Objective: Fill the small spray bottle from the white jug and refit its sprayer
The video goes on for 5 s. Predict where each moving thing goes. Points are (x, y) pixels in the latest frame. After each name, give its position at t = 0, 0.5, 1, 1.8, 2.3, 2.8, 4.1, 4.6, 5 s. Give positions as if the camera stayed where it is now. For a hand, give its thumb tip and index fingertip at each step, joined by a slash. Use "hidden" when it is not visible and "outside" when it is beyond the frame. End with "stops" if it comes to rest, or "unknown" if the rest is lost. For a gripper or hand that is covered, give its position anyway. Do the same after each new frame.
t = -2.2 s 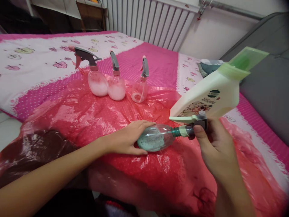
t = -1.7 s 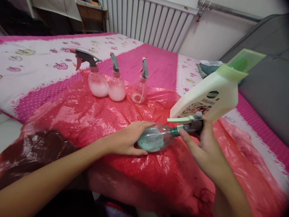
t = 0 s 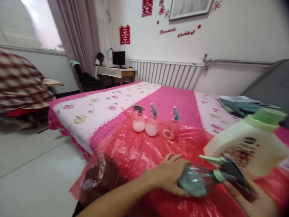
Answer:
small clear green spray bottle: (196, 181) (186, 174) (188, 170) (189, 169) (190, 169) (191, 165) (217, 179) (204, 169) (208, 176)
grey sprayer head with green trigger: (232, 171) (199, 152) (194, 146) (202, 147) (199, 143) (196, 139) (213, 150) (209, 143) (217, 153)
left hand: (198, 205)/(195, 164) (199, 191)/(193, 160) (193, 178)/(192, 157) (193, 176)/(192, 153) (192, 173)/(192, 147) (188, 170)/(191, 144) (217, 170)/(210, 150) (220, 153)/(209, 147) (230, 163)/(218, 162)
right hand: (220, 177)/(220, 165) (197, 159)/(195, 156) (190, 150)/(194, 150) (194, 152)/(200, 154) (202, 157)/(199, 150) (190, 161)/(198, 142) (206, 174)/(215, 154) (199, 174)/(207, 151) (210, 189)/(209, 165)

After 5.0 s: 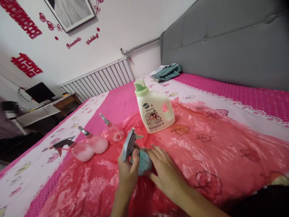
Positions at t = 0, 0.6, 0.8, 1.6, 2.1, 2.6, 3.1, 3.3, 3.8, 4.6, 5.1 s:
grey sprayer head with green trigger: (130, 144) (130, 143) (128, 145) (130, 145) (134, 141) (134, 140) (138, 143) (140, 139) (139, 137) (140, 138) (142, 140)
left hand: (136, 147)/(137, 148) (136, 146)/(140, 148) (136, 147)/(140, 149) (133, 147)/(131, 143) (131, 147)/(134, 144) (132, 147)/(133, 144) (131, 146)/(138, 145) (134, 145)/(138, 146) (135, 144)/(140, 144) (135, 144)/(140, 145) (136, 144)/(141, 147)
right hand: (148, 171)/(142, 151) (150, 170)/(143, 150) (149, 170)/(142, 151) (145, 169)/(141, 150) (146, 169)/(142, 153) (151, 147)/(147, 138) (146, 159)/(141, 152) (150, 152)/(145, 147) (153, 150)/(149, 146) (153, 146)/(149, 145) (147, 152)/(145, 151)

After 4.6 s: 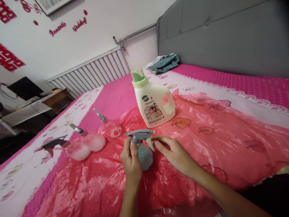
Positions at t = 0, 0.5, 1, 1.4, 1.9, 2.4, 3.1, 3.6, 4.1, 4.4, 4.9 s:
small clear green spray bottle: (144, 157) (145, 157) (145, 157) (145, 157) (143, 157) (144, 153) (146, 150) (148, 158) (148, 157) (147, 158) (144, 158)
grey sprayer head with green trigger: (140, 134) (142, 136) (142, 134) (154, 122) (155, 125) (149, 135) (151, 134) (149, 131) (143, 133) (138, 134) (132, 135)
left hand: (134, 141)/(139, 141) (135, 141)/(141, 144) (134, 141)/(140, 138) (133, 143)/(139, 135) (124, 152)/(134, 132) (154, 151)/(139, 131) (156, 144)/(145, 131) (145, 143)/(137, 133) (137, 142)/(139, 135) (137, 140)/(139, 138) (132, 139)/(136, 135)
right hand: (153, 142)/(149, 142) (148, 149)/(146, 148) (150, 145)/(149, 145) (159, 135)/(156, 136) (155, 139)/(157, 142) (150, 146)/(154, 150) (153, 145)/(153, 148) (157, 137)/(153, 138) (155, 140)/(151, 140) (151, 146)/(147, 142) (152, 150)/(147, 146)

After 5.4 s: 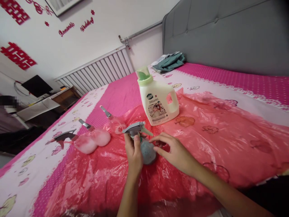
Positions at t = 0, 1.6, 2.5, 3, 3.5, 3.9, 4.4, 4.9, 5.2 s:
small clear green spray bottle: (148, 152) (144, 152) (137, 155) (140, 157) (139, 157) (138, 156) (139, 156) (137, 156) (140, 156)
grey sprayer head with green trigger: (135, 128) (140, 135) (142, 135) (142, 136) (144, 132) (141, 132) stops
left hand: (136, 134)/(137, 132) (137, 139)/(140, 134) (137, 142)/(140, 144) (139, 144)/(141, 145) (137, 141)/(141, 140) (136, 140)/(141, 140) (136, 141)/(139, 138) (132, 139)/(138, 137) (140, 142)/(137, 138)
right hand: (154, 147)/(149, 144) (174, 133)/(163, 135) (143, 141)/(147, 138) unknown

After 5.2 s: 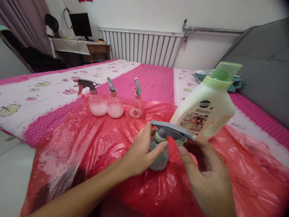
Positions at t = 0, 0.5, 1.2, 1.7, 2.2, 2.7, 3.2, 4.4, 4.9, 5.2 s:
grey sprayer head with green trigger: (172, 131) (174, 132) (171, 129) (168, 131) (162, 127) (166, 128) (169, 128) (174, 134) (173, 128) (174, 129)
left hand: (168, 142)/(163, 134) (167, 143)/(164, 132) (165, 139)/(164, 127) (164, 137)/(164, 132) (157, 136)/(160, 125) (164, 135)/(166, 128) (166, 136)/(167, 131) (165, 139)/(165, 135) (167, 140)/(168, 136) (166, 139)/(168, 134)
right hand: (179, 145)/(180, 139) (183, 144)/(184, 136) (181, 144)/(181, 136) (176, 146)/(172, 142) (177, 140)/(172, 140) (183, 138)/(178, 138) (187, 138)/(183, 139) (190, 144)/(185, 163) (195, 142)/(183, 135) (186, 141)/(181, 138)

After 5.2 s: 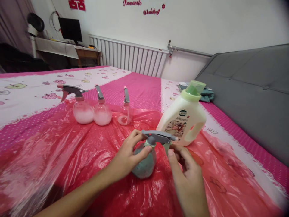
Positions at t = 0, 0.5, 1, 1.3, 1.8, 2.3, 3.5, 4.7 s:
grey sprayer head with green trigger: (159, 137) (159, 137) (156, 136) (155, 135) (155, 134) (156, 135) (174, 142) (174, 143)
left hand: (152, 146)/(154, 141) (150, 147)/(146, 123) (141, 140)/(144, 136) (140, 141)/(143, 140) (144, 143)/(145, 131) (149, 148)/(150, 139) (150, 152)/(156, 149) (148, 157)/(156, 146)
right hand: (168, 148)/(165, 145) (168, 148)/(164, 148) (169, 147)/(168, 142) (169, 147)/(168, 138) (158, 153)/(156, 142) (156, 152)/(154, 142) (161, 153)/(163, 144) (160, 154)/(162, 146)

